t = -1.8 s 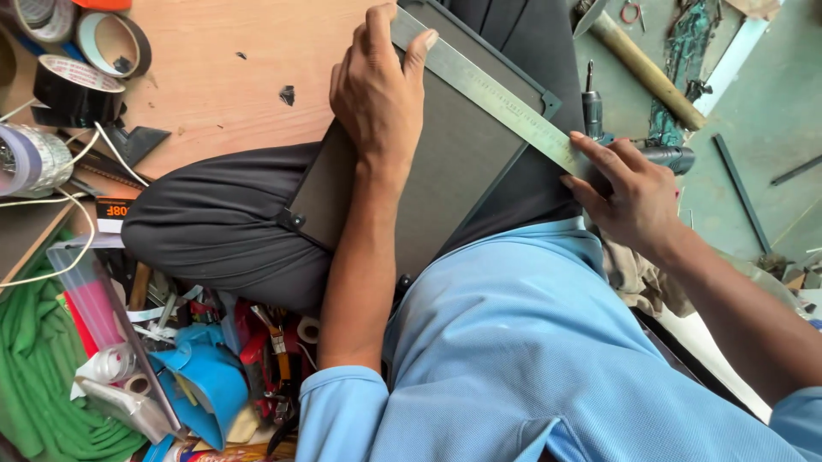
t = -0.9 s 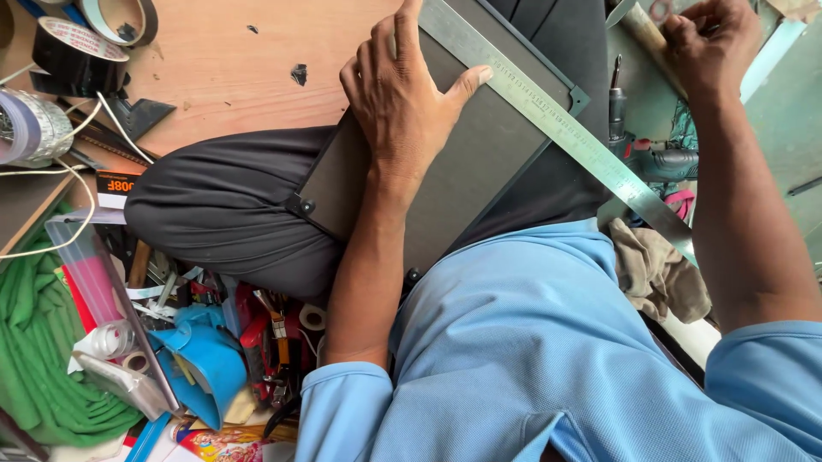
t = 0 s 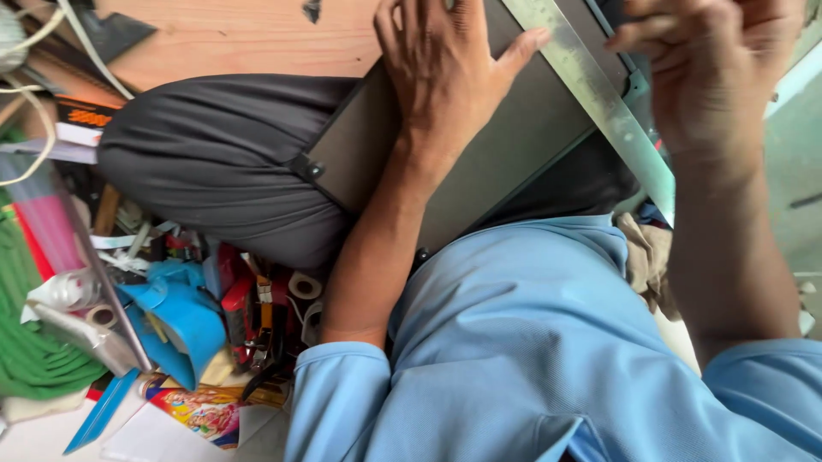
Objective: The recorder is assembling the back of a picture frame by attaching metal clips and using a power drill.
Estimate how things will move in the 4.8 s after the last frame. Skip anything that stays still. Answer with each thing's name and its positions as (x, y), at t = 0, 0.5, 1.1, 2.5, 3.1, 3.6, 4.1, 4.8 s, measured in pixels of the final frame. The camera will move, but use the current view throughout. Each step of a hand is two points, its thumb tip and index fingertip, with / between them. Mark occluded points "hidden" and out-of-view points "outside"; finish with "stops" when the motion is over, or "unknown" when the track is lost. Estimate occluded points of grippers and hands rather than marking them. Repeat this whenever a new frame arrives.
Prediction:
steel ruler: (616, 122) (577, 73) (549, 47) (544, 58) (532, 55) (531, 58) (529, 56) (575, 118)
black picture frame: (482, 135) (466, 103) (455, 82) (450, 93) (447, 99) (448, 101) (449, 103) (446, 108)
small metal nail: hidden (577, 19) (560, 19) (571, 3) hidden hidden hidden hidden
left hand: (543, 26)/outside (523, 9)/outside (515, 10)/outside (517, 9)/outside (513, 14)/outside (512, 19)/outside (516, 22)/outside (519, 29)/outside
right hand: outside (594, 33)/(604, 32) (575, 36)/(576, 25) (586, 18)/(588, 20) (573, 32)/(569, 33) (573, 38)/(568, 35) (570, 42)/(564, 44) (666, 118)/(673, 122)

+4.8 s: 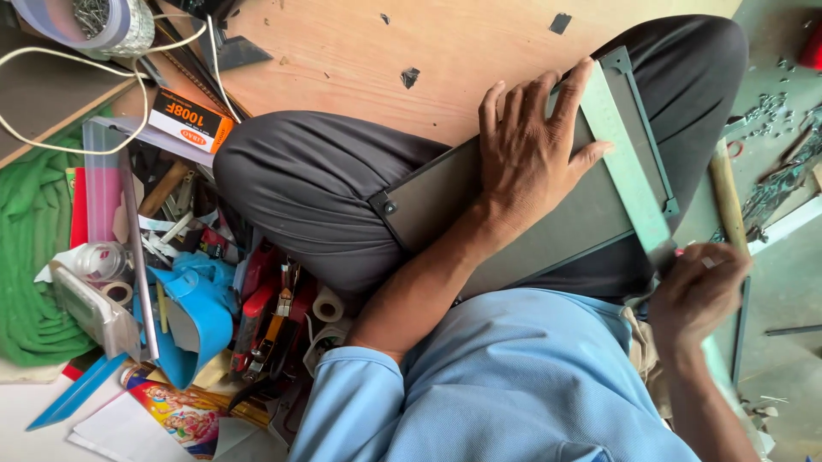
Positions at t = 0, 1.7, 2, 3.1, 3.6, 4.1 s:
steel ruler: (652, 234) (429, 83) stops
black picture frame: (533, 193) (538, 179) (533, 175) (539, 193) (532, 197) (527, 200)
metal ring hanger: hidden hidden hidden (660, 144) (631, 145) (640, 146)
left hand: (611, 150)/(587, 61) (587, 97)/(558, 17) (590, 86)/(574, 21) (583, 121)/(569, 83) unknown

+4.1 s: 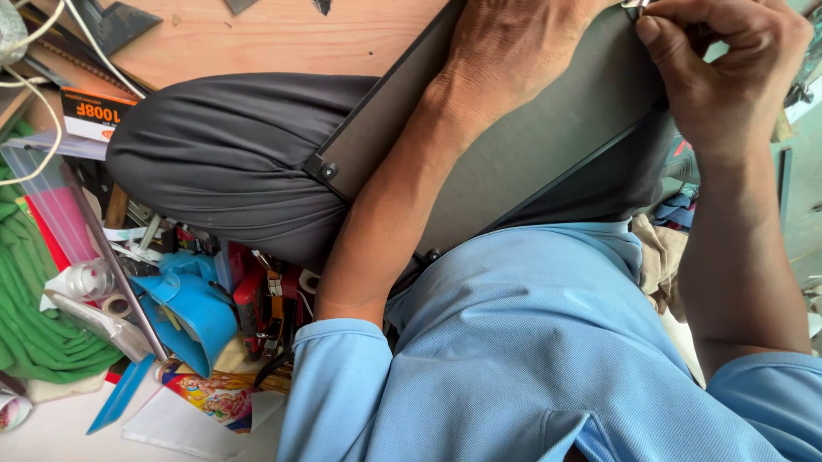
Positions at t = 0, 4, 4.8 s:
metal ring hanger: (635, 6) (605, 21) (617, 5)
left hand: outside (602, 11)/outside (613, 25)/(604, 27)
right hand: (654, 38)/(652, 23) (622, 34)/(627, 18) (644, 30)/(652, 5)

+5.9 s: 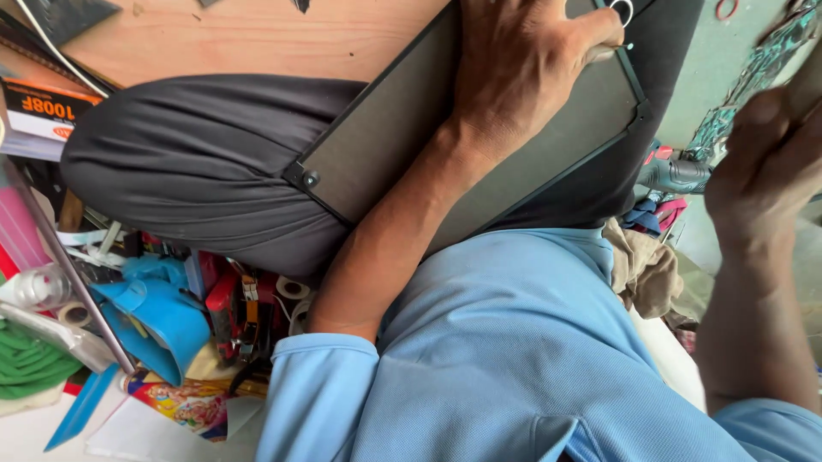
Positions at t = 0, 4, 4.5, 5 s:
black picture frame: (482, 115) (463, 135) stops
metal ring hanger: (618, 21) (585, 41) (589, 38) (593, 36)
wooden-handled hammer: (799, 90) (681, 99) stops
left hand: (609, 39)/(599, 43) (585, 28)/(585, 28) unknown

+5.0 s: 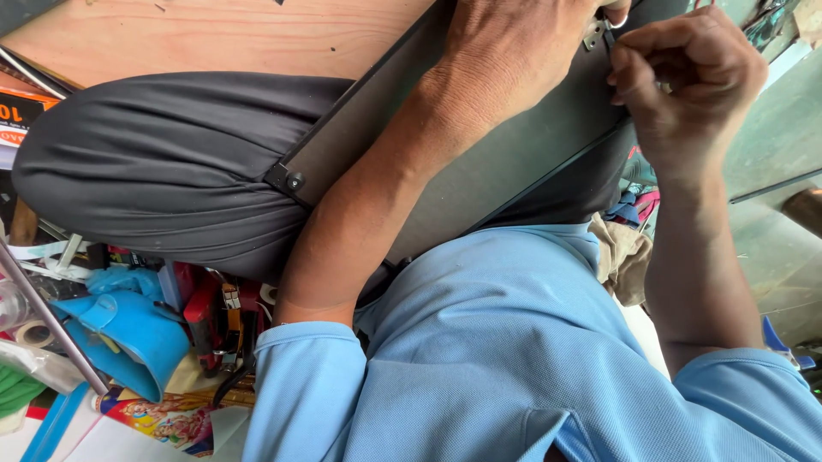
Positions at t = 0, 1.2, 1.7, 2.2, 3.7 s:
black picture frame: (469, 122) hidden hidden (496, 110) hidden
metal ring hanger: (601, 28) hidden hidden (637, 16) hidden
wooden-handled hammer: (682, 93) (682, 93) (740, 109) hidden (696, 127)
right hand: (621, 43)/(628, 47) (664, 88)/(689, 47) (748, 108)/(746, 105) (768, 126)/(763, 104) unknown

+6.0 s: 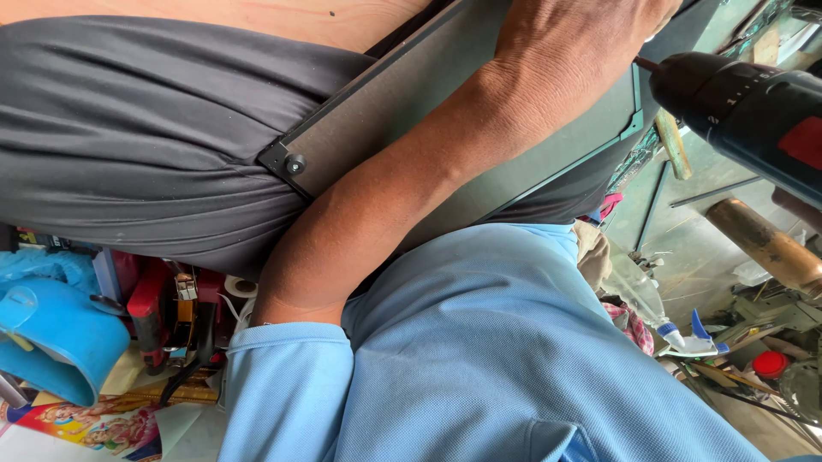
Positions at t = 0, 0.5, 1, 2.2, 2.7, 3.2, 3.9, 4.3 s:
black picture frame: hidden hidden (537, 104) (596, 112) (585, 116) (566, 107) stops
metal ring hanger: hidden hidden (780, 44) outside outside outside outside outside

